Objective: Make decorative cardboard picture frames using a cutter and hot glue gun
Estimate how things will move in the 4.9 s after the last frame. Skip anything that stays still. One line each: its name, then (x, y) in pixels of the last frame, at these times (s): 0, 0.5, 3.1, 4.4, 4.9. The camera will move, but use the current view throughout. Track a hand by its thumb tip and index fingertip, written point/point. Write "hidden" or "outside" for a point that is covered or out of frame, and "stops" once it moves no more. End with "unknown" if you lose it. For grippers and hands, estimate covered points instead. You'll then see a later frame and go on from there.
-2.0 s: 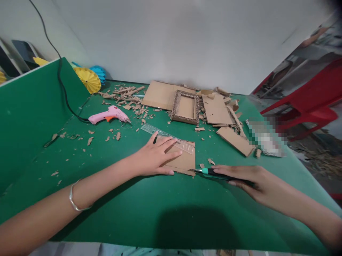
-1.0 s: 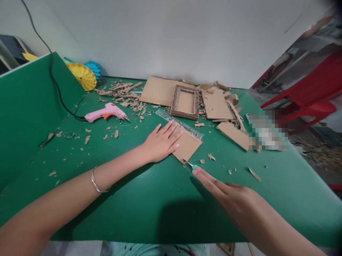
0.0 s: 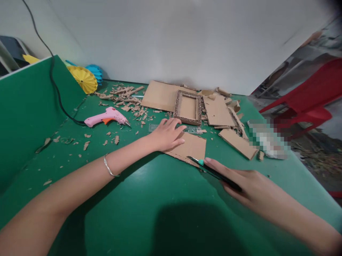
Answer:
green and black utility knife: (215, 173) (204, 162) (215, 181) (191, 169) (234, 155)
clear plastic ruler: (177, 129) (181, 134) (177, 137) stops
small rectangular cardboard sheet: (186, 146) (187, 149) (179, 154) (177, 154) (177, 151)
left hand: (184, 141)/(185, 128) (193, 140)/(193, 129) (186, 146)/(185, 139) (185, 147)/(185, 139) (179, 167)/(181, 139)
right hand: (225, 180)/(205, 160) (222, 172)/(199, 157) (253, 199)/(216, 182) (225, 183)/(189, 168) (238, 159)/(224, 144)

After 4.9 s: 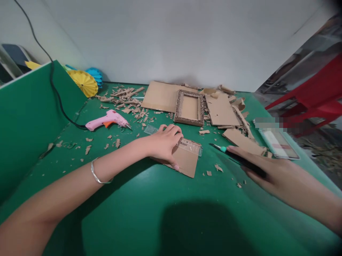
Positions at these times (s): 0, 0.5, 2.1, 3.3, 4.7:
green and black utility knife: (239, 158) (223, 144) (237, 155) hidden (162, 156)
clear plastic ruler: (177, 142) (179, 124) (163, 100) (161, 104) (161, 104)
small rectangular cardboard sheet: (178, 154) (183, 149) (211, 140) (182, 154) (184, 146)
narrow corrugated cardboard strip: hidden hidden (230, 151) (174, 171) (154, 159)
left hand: (181, 171)/(183, 141) (191, 139)/(177, 134) (158, 60)/(162, 69) (168, 154)/(176, 153) (170, 147)/(174, 149)
right hand: (245, 162)/(228, 146) (223, 153)/(216, 145) (220, 145)/(221, 135) (229, 159)/(220, 150) (185, 165)/(167, 162)

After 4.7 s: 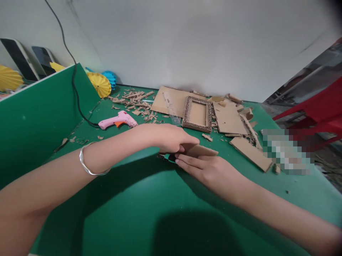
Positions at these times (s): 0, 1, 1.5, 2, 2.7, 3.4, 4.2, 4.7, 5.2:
green and black utility knife: (174, 157) (232, 187) (206, 171) (244, 193) (228, 149) (234, 149) stops
small rectangular cardboard sheet: (194, 150) (190, 157) (188, 152) (189, 155) (160, 95) (168, 95) stops
cardboard picture frame: (198, 114) (198, 114) (198, 114) (198, 114) (198, 114) (191, 129) (180, 151) (182, 169) (184, 167)
narrow corrugated cardboard strip: (168, 159) (180, 167) (186, 172) (186, 172) (186, 172) (197, 163) (229, 148) (186, 183) (190, 180)
left hand: (180, 149)/(184, 152) (179, 152)/(186, 154) (181, 149)/(184, 150) (181, 149)/(184, 151) (152, 98)/(155, 93) unknown
right hand: (194, 168)/(176, 164) (270, 205)/(235, 195) (228, 184)/(207, 175) (274, 205)/(243, 198) (225, 160)/(216, 151) (201, 165)/(189, 156) (224, 151)/(216, 146) (191, 180)/(183, 176) (208, 169)/(202, 172)

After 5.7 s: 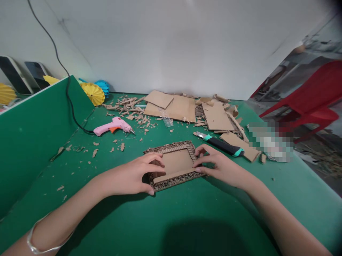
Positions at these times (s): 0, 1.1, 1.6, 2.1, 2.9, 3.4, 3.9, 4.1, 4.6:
narrow corrugated cardboard strip: (175, 175) (176, 170) (180, 165) (183, 164) (175, 166) (167, 156) (162, 159) (165, 171) (167, 181)
left hand: (156, 193)/(166, 178) (161, 173)/(160, 173) (166, 171)/(167, 173) (166, 173)/(167, 172) (155, 155)/(158, 150) (169, 182)/(164, 181) (167, 185)/(164, 194) (165, 184)/(162, 198) (160, 174)/(155, 197)
right hand: (196, 169)/(194, 172) (198, 164)/(195, 166) (202, 152)/(199, 157) (204, 156)/(203, 171) (201, 177)/(198, 187) (191, 173)/(188, 182) (174, 184)/(170, 193) (173, 186)/(173, 199) (173, 183)/(176, 199)

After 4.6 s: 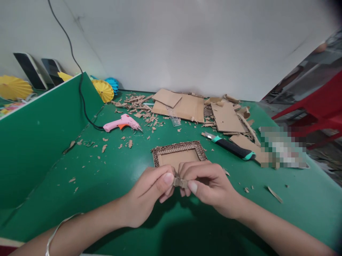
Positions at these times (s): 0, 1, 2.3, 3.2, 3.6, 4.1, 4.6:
narrow corrugated cardboard strip: (178, 180) (176, 154) (179, 173) (177, 153) (177, 159) (179, 173) (175, 157)
left hand: (172, 173)/(167, 195) (175, 176)/(171, 183) (178, 166)/(165, 186) (175, 170)/(174, 172) (171, 172)/(172, 171) (180, 170)/(170, 188) (169, 156)/(155, 173)
right hand: (185, 183)/(188, 198) (180, 184)/(181, 165) (188, 172)/(197, 187) (184, 167)/(179, 157) (182, 164)/(184, 171) (179, 167)/(192, 184) (194, 150)/(203, 167)

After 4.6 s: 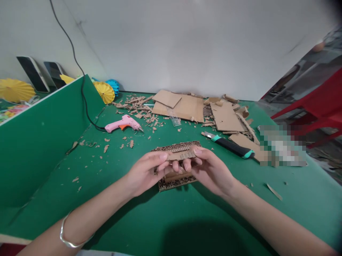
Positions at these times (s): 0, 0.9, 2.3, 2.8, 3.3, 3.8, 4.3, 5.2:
narrow corrugated cardboard strip: (175, 155) (177, 161) (179, 166) (171, 161) (175, 167) (171, 171) (171, 162) (183, 180)
curled brown paper strip: (188, 153) hidden hidden (207, 130) (199, 110) stops
left hand: (170, 153)/(157, 170) (178, 167)/(173, 173) (180, 170)/(177, 178) (176, 164)/(171, 171) (173, 166)/(179, 161) (174, 168)/(183, 163) (175, 173)/(182, 169) (178, 176)/(176, 194)
right hand: (193, 149)/(203, 164) (181, 166)/(185, 177) (182, 168)/(186, 177) (209, 128)/(206, 128) (185, 164)/(186, 174) (186, 167)/(184, 173) (192, 162)/(191, 169) (187, 182)/(186, 193)

